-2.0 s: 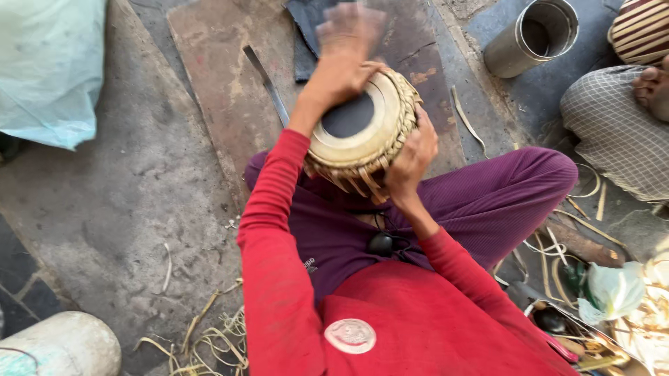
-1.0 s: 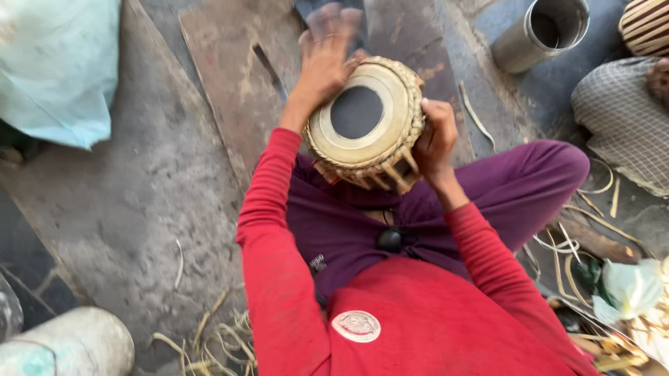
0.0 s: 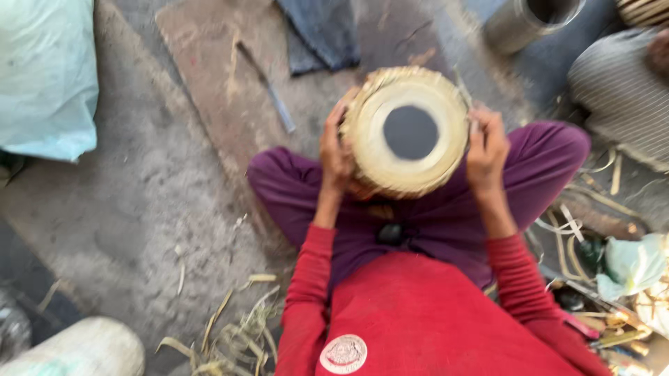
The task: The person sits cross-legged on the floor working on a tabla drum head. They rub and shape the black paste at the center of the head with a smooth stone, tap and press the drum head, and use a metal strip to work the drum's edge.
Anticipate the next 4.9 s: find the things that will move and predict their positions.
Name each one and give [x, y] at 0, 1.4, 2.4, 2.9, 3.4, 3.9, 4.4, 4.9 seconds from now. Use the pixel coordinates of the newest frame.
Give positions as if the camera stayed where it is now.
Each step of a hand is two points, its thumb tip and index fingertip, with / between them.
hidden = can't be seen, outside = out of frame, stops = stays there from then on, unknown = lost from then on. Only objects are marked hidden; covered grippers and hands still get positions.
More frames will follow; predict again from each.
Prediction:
tabla drum: [406, 134] [435, 117] [433, 117] [437, 116] [404, 138] stops
left hand: [352, 141]/[341, 106] [389, 111]/[384, 77] [380, 109]/[384, 78] [386, 117]/[383, 84] [347, 149]/[344, 120] [422, 111]/[401, 62] [426, 145]/[411, 91] [414, 232]/[410, 183]
right hand: [477, 121]/[473, 114] [414, 48]/[403, 9] [422, 92]/[426, 60] [430, 91]/[436, 74] unknown

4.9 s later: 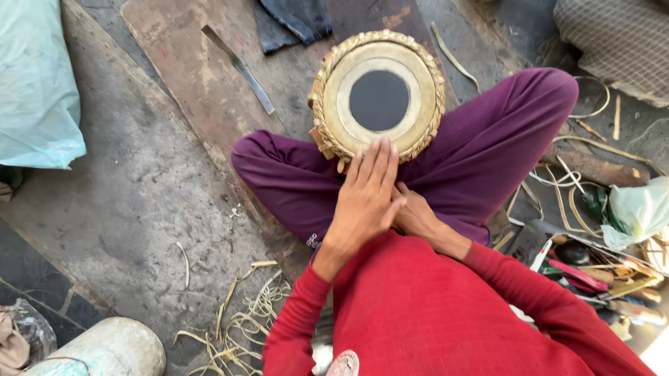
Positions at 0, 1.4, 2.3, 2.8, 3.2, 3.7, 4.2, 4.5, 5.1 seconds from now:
tabla drum: [377, 102] [377, 102] [377, 102] [377, 102] [389, 90] [393, 100] stops
smooth black stone: hidden [417, 190] [463, 143] hidden hidden hidden hidden hidden hidden
left hand: [403, 199]/[393, 148] [433, 202]/[406, 186] [419, 151]/[404, 98] [328, 89]/[323, 64] [382, 41]/[373, 19] [381, 40]/[373, 20] [380, 43]/[372, 22] [378, 44]/[371, 22] [371, 46]/[362, 20]
right hand: [386, 214]/[380, 199] [463, 159]/[435, 143] [529, 91]/[497, 85] [379, 100]/[371, 82] unknown

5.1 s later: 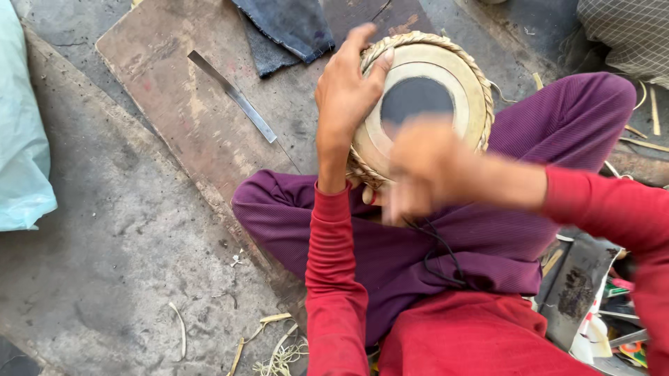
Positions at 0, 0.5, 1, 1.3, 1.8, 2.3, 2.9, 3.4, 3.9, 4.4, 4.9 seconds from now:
tabla drum: [417, 113] [416, 120] [418, 115] [416, 114] [413, 123] [418, 117] [419, 114] [415, 128] [421, 117] stops
left hand: [385, 57]/[372, 31] [375, 75]/[374, 45] [376, 77]/[372, 50] [372, 78]/[367, 54] [363, 78]/[358, 58] [357, 85]/[355, 66] [358, 80]/[358, 69] [350, 84]/[349, 76] [343, 89]/[342, 74] [332, 98]/[339, 91] [346, 142]/[337, 113]

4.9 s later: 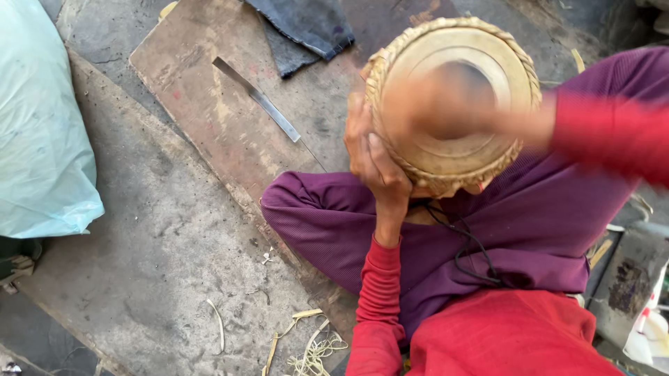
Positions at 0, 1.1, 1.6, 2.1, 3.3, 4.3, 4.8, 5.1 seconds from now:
tabla drum: [450, 107] [447, 76] [492, 74] [502, 73] [510, 64] [526, 61] [525, 61] [531, 55]
left hand: [373, 134]/[361, 106] [382, 122]/[367, 100] [457, 89]/[432, 73] [466, 89]/[449, 59] [465, 101]/[448, 75] [493, 91]/[481, 69] [486, 89]/[474, 72] [506, 90]/[491, 77]

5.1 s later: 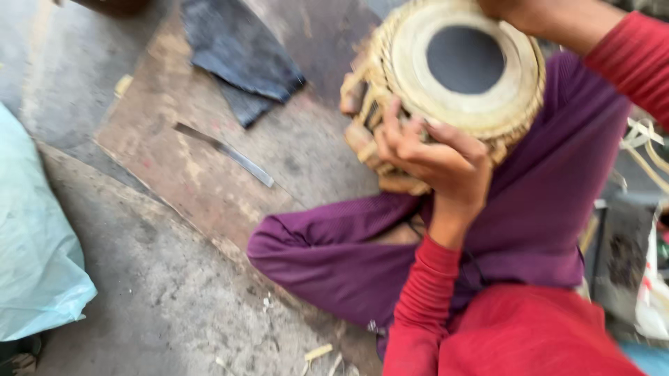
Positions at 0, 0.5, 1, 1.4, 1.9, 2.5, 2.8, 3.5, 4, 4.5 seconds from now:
tabla drum: [450, 86] [433, 89] [430, 97] [421, 123] [404, 154] [405, 144] [402, 149] [402, 149] [393, 147] [341, 153]
smooth black stone: hidden hidden hidden hidden hidden [352, 150] [332, 172] [340, 164] hidden hidden
left hand: [443, 112]/[424, 105] [403, 110]/[395, 106] [421, 133]/[387, 133] [407, 179]/[353, 170] [412, 205]/[354, 218] [351, 133]/[348, 133] [334, 138]/[327, 151] [342, 138]/[336, 149] [364, 132]/[368, 149] [279, 95]/[282, 107]
right hand: [436, 44]/[458, 34] [398, 49]/[417, 38] [376, 82]/[387, 72] [373, 91]/[381, 82] [312, 114]/[340, 101] [480, 125]/[456, 86] [405, 213]/[389, 145] [470, 215]/[460, 167] [478, 156]/[456, 86] [391, 145]/[391, 99]

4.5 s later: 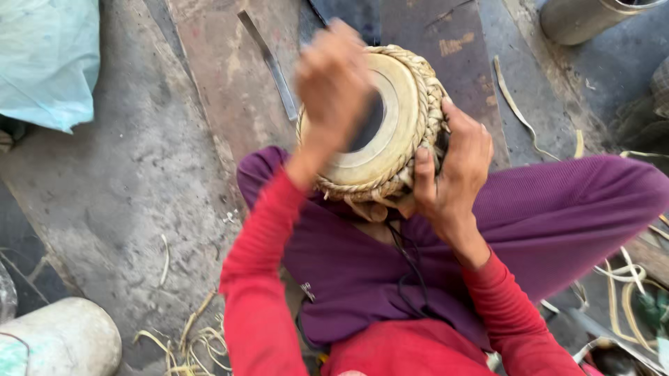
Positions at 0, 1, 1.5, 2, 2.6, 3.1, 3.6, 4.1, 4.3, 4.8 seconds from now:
tabla drum: [374, 127] [382, 142] [389, 137] [398, 144] [390, 137] [393, 139] [391, 138] [375, 132] [381, 141] [391, 140]
left hand: [353, 41]/[349, 54] [404, 94]/[397, 102] [407, 59]/[401, 72] [388, 39]/[385, 51] [374, 42]/[370, 51] [401, 42]/[397, 50] [416, 88]/[411, 94] [422, 105]/[416, 111] [382, 77]/[377, 83] [369, 77]/[364, 81]
right hand: [421, 148]/[449, 108] [450, 161]/[464, 139] [473, 151]/[480, 133] [476, 165]/[484, 144] [472, 148]/[475, 132] [473, 149]/[477, 130] [470, 161]/[477, 147] [460, 162]/[467, 148] [467, 159]/[470, 144] [475, 166]/[478, 150]

